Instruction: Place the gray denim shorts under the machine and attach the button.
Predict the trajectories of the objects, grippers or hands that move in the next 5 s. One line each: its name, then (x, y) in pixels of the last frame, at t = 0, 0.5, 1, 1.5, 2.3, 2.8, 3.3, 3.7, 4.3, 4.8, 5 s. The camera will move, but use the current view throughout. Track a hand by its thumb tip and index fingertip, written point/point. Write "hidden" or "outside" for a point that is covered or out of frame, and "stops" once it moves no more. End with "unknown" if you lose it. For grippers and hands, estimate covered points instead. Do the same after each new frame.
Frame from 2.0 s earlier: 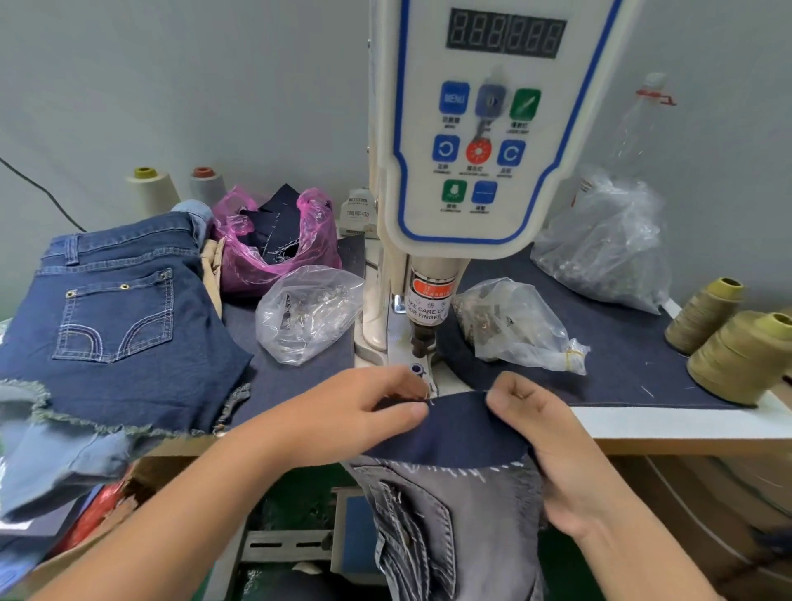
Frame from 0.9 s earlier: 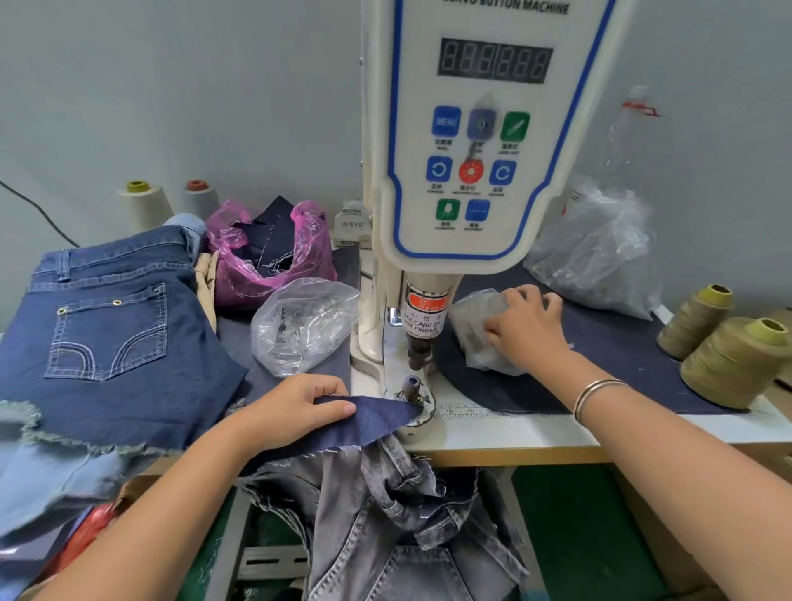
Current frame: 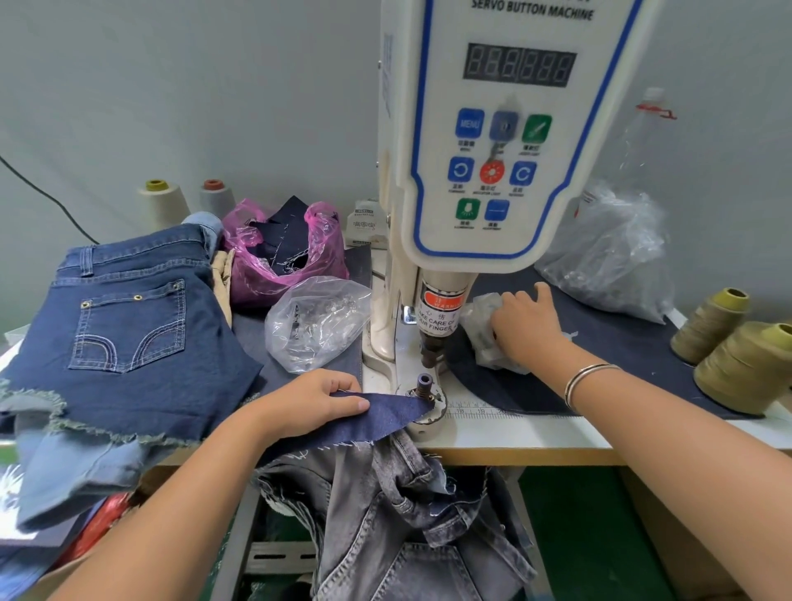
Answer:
gray denim shorts: (396, 520) (396, 522) (398, 520) (399, 524) (399, 523) (397, 523) (353, 518) (355, 515) (351, 499) stops
navy denim strip with rivets: (359, 424) (360, 425) (360, 423) (357, 424) (358, 424) (356, 425) (339, 432) (321, 441) (317, 439) (320, 441) (324, 438)
left hand: (369, 403)/(350, 414) (369, 402)/(349, 413) (368, 403)/(347, 411) (368, 403)/(349, 412) (368, 402)/(350, 412) (367, 402)/(350, 412) (372, 402)/(354, 413) (359, 400)/(364, 392) (364, 398)/(358, 401) stops
right hand: (506, 331)/(502, 323) (505, 331)/(505, 320) (510, 323)/(508, 320) (447, 375)/(439, 360) (433, 372)/(446, 355) (436, 368)/(442, 357) (373, 422)/(373, 399) (307, 325)/(291, 325) (308, 320)/(299, 318) (310, 321)/(306, 318) (310, 320)/(307, 316)

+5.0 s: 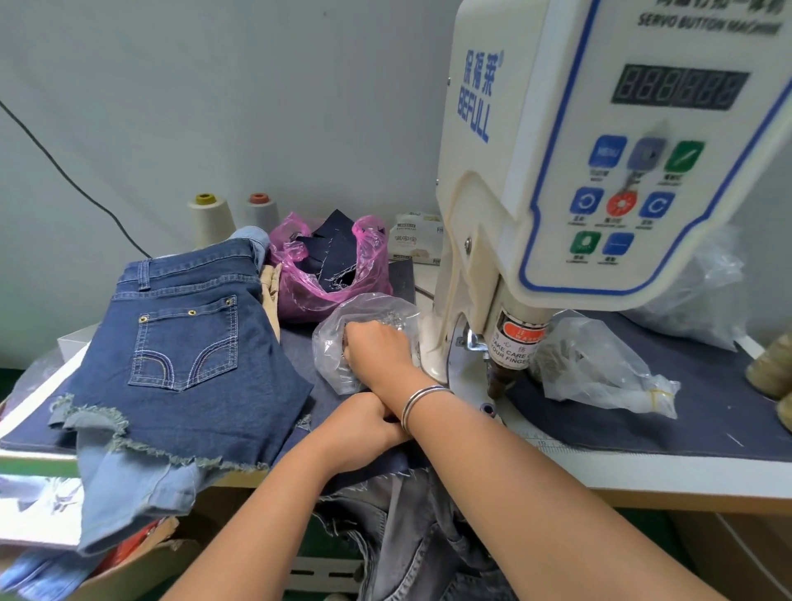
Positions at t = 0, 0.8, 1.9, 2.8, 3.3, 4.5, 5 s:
gray denim shorts: (408, 539) (417, 560) (433, 563) (426, 557) (455, 564) (444, 586) (440, 590)
navy denim strip with rivets: (377, 466) (378, 465) (385, 446) (380, 444) (395, 440) (421, 487) (431, 504)
left hand: (415, 426)/(416, 431) (419, 427)/(435, 419) (414, 406)/(415, 411) (409, 406)/(419, 411) (403, 409)/(414, 414) (471, 459)/(480, 443) (481, 478)/(489, 468)
right hand: (358, 338)/(354, 333) (389, 405)/(384, 400) (412, 399)/(405, 401) (406, 412)/(405, 416) (494, 404)/(495, 407) (486, 501)/(521, 542) (478, 493)/(491, 537)

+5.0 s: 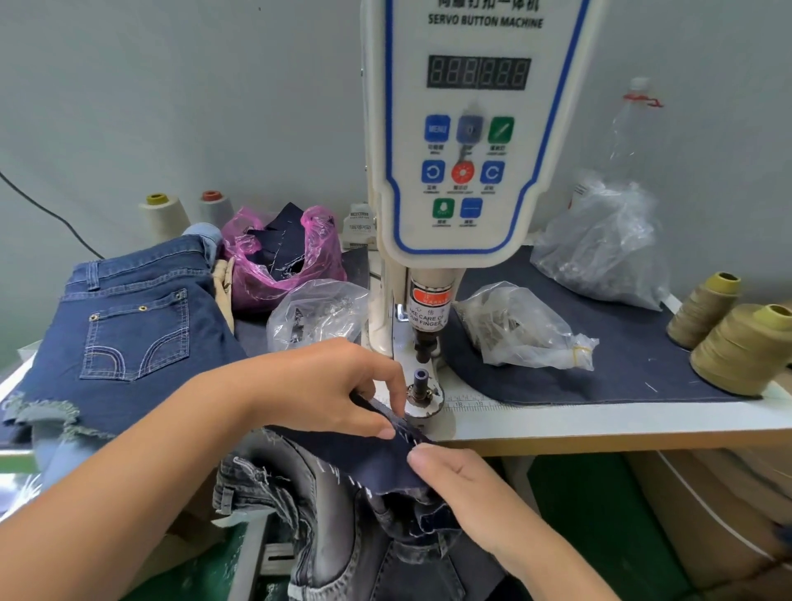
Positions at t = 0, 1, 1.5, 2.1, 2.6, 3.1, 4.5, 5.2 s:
gray denim shorts: (365, 527) (415, 497) (408, 490) (408, 490) (407, 486) (408, 487) (400, 513) (360, 486)
navy denim strip with rivets: (359, 456) (366, 401) (364, 394) (367, 395) (364, 393) (367, 391) (338, 432) (268, 409)
left hand: (400, 428)/(403, 417) (349, 390)/(311, 404) (339, 380)/(328, 397) (351, 381)/(330, 400) (347, 390)/(333, 396) (346, 383)/(333, 393) (394, 402)/(371, 416) (317, 364)/(325, 369)
right hand: (405, 444)/(420, 483) (447, 367)/(438, 385) (441, 361)/(430, 377) (450, 351)/(441, 370) (445, 367)/(437, 381) (447, 357)/(440, 369) (441, 405)/(435, 381) (426, 504)/(442, 436)

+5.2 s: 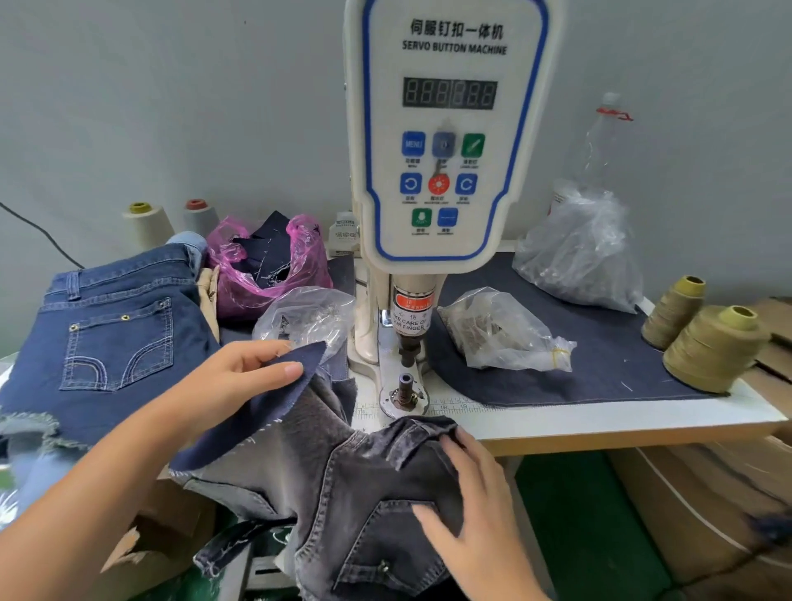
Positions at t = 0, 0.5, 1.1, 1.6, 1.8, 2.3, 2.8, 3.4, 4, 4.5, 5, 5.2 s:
gray denim shorts: (346, 489) (362, 495) (368, 493) (334, 481) (337, 479) (342, 483) stops
navy denim strip with rivets: (254, 415) (231, 455) (233, 531) (212, 500) (206, 491) (193, 471) (194, 474) stops
left hand: (303, 369)/(311, 374) (300, 383)/(297, 378) (339, 387)/(326, 402) (299, 347)/(294, 364) (311, 351)/(306, 372) (331, 364)/(320, 375) stops
right hand: (412, 506)/(427, 438) (391, 414)/(384, 424) (402, 431)/(415, 443) (537, 320)/(527, 331) (503, 327)/(496, 329) (487, 328)/(483, 326) (487, 332)/(481, 333) (487, 331)/(487, 330) (446, 349)/(436, 359) (408, 365)/(394, 375) (417, 357)/(398, 368) (424, 364)/(397, 366)

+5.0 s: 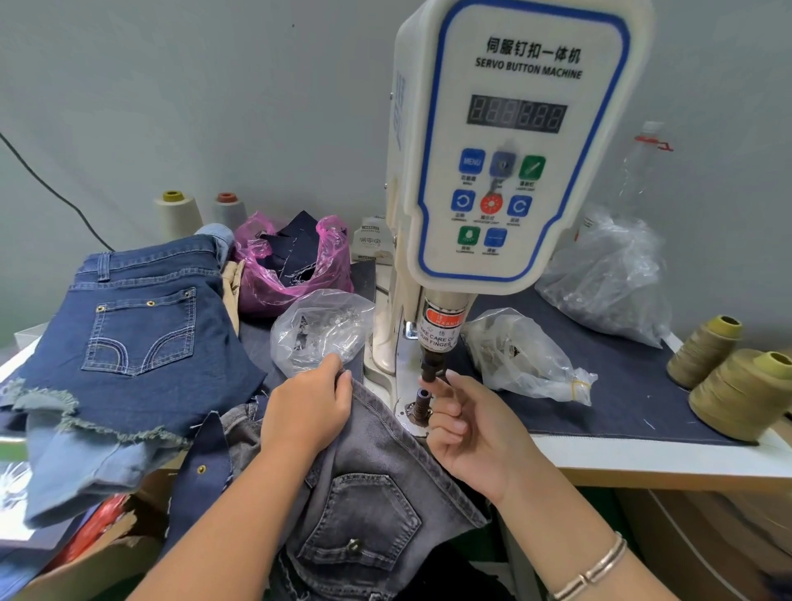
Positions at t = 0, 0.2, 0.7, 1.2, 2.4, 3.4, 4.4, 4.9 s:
left hand: (346, 370)/(333, 381) (343, 370)/(332, 380) (331, 387)/(329, 397) (336, 388)/(335, 392) (336, 383)/(334, 387) (343, 367)/(335, 381) (342, 369)/(335, 384) (339, 377)/(339, 394)
right hand: (437, 374)/(418, 383) (444, 382)/(417, 381) (314, 332)/(299, 335) (310, 340)/(303, 328) (308, 343)/(300, 330) (430, 405)/(426, 408) (437, 398)/(424, 391) (291, 280)/(275, 264)

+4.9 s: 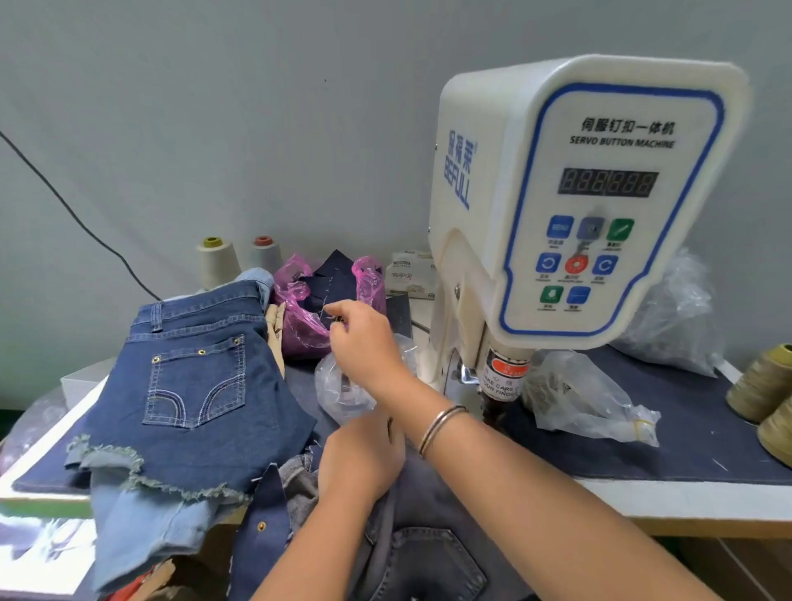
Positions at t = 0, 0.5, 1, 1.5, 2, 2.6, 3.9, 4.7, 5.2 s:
gray denim shorts: (415, 539) (406, 532) (406, 528) (407, 528) (407, 531) (404, 529) (411, 534) (392, 572) (377, 571)
navy denim strip with rivets: (260, 528) (260, 525) (260, 526) (260, 523) (260, 524) (259, 524) (257, 528) (260, 524) (263, 593)
navy denim scrap: hidden hidden hidden hidden hidden hidden (333, 357) (396, 482) (368, 521)
left hand: (388, 420)/(388, 438) (397, 414)/(390, 420) (397, 417)/(390, 419) (395, 418)/(393, 424) (395, 421)/(392, 429) (396, 416)/(391, 421) (381, 421)/(383, 431) (392, 412)/(386, 430) (391, 431)/(377, 450)
right hand: (340, 325)/(323, 309) (357, 331)/(355, 337) (346, 330)/(358, 340) (347, 339)/(355, 340) (357, 336)/(353, 341) (346, 329)/(355, 339) (329, 329)/(326, 314) (423, 534)/(425, 519) (404, 517)/(397, 505)

